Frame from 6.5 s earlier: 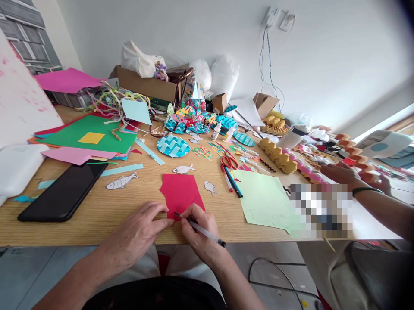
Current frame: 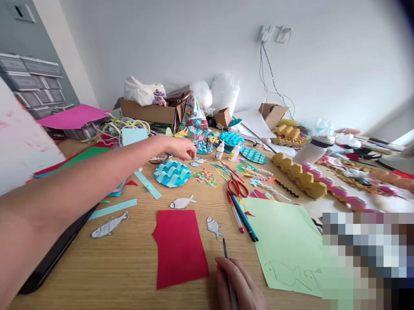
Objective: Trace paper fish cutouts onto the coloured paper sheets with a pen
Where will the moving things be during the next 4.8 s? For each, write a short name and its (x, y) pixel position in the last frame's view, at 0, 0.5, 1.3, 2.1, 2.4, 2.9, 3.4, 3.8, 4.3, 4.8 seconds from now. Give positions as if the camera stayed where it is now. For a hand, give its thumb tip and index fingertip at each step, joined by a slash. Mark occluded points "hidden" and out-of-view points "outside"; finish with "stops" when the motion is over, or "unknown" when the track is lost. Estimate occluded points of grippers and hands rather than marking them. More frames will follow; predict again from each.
clear pen with black tip and end: (229, 277) (237, 304) outside outside outside (228, 265) (207, 241) (204, 236) (202, 236) (200, 237)
large striped paper fish cutout: (109, 226) (111, 225) (115, 222) (110, 226) (112, 226) (169, 250) (175, 250) (173, 250) (175, 247) (176, 246)
left hand: (192, 160)/(194, 159) (187, 209)/(190, 212) (114, 224)/(122, 214) (106, 230)/(115, 222) (106, 231)/(119, 220) (164, 239)/(177, 231) (174, 240)/(182, 227) (154, 235)/(164, 242) (150, 244)/(170, 248) (154, 247)/(173, 248)
right hand: (222, 272)/(217, 260) (225, 271)/(215, 262) (221, 284)/(207, 278) (220, 286)/(207, 282) (220, 286)/(207, 282) (211, 247)/(205, 239) (194, 238)/(189, 232) (193, 233)/(189, 233) (193, 231)/(187, 229) (193, 229)/(186, 226)

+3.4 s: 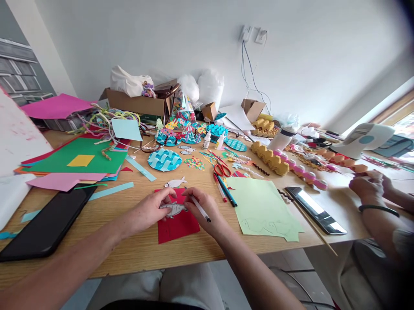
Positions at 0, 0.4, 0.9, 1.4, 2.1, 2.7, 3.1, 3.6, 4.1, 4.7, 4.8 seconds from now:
clear pen with black tip and end: (198, 205) (195, 203) (193, 204) (192, 207) (197, 207) (194, 209) (195, 210) (194, 210) stops
left hand: (171, 207)/(177, 199) (153, 206)/(162, 211) (151, 214)/(167, 216) (154, 216)/(170, 217) (152, 216)/(170, 216) (147, 213)/(165, 210) (147, 215)/(167, 214) (147, 214)/(168, 216) (147, 211)/(163, 214) (148, 213)/(167, 217) (149, 215)/(169, 218)
right hand: (188, 204)/(183, 201) (186, 202)/(183, 202) (186, 201)/(181, 201) (186, 201)/(180, 199) (189, 206)/(184, 202) (188, 209)/(181, 205) (187, 208)/(181, 205) (187, 207)/(180, 206) stops

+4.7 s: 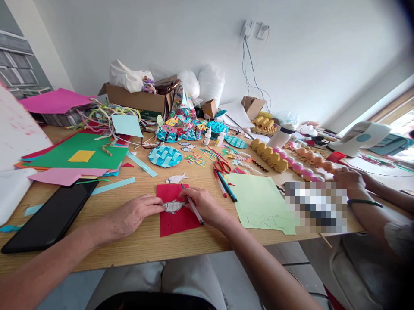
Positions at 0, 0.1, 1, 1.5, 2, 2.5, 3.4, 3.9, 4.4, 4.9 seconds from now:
clear pen with black tip and end: (192, 205) (192, 205) (199, 202) (190, 210) (186, 211) (195, 204) (190, 207) (195, 195) (190, 196) (189, 197)
left hand: (150, 208)/(169, 211) (151, 209)/(170, 212) (155, 211)/(173, 213) (156, 214)/(173, 214) (150, 208)/(168, 207) (157, 210)/(172, 214) (155, 213)/(172, 212) (156, 205)/(171, 212) stops
right hand: (187, 204)/(179, 202) (186, 205)/(179, 202) (188, 199)/(185, 197) (181, 205)/(175, 205) (179, 207)/(174, 208) (180, 201)/(176, 204) (181, 204)/(175, 205) (186, 204)/(181, 203) (181, 210)/(177, 207) (181, 209)/(176, 207)

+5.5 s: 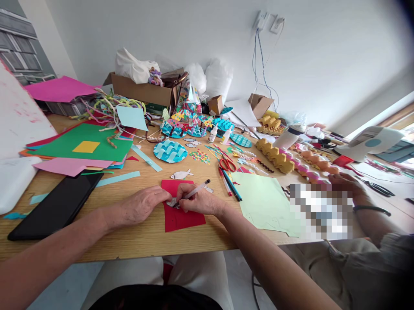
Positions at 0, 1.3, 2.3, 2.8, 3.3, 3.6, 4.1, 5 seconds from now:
clear pen with black tip and end: (192, 193) (206, 193) (199, 202) (197, 198) (187, 185) stops
left hand: (160, 199)/(171, 205) (158, 198)/(172, 197) (173, 223)/(185, 211) (174, 216)/(184, 208) (173, 221)/(183, 208) stops
right hand: (184, 205)/(180, 204) (188, 197)/(187, 197) (184, 198)/(181, 197) (183, 197)/(181, 197) (176, 198)/(173, 199) stops

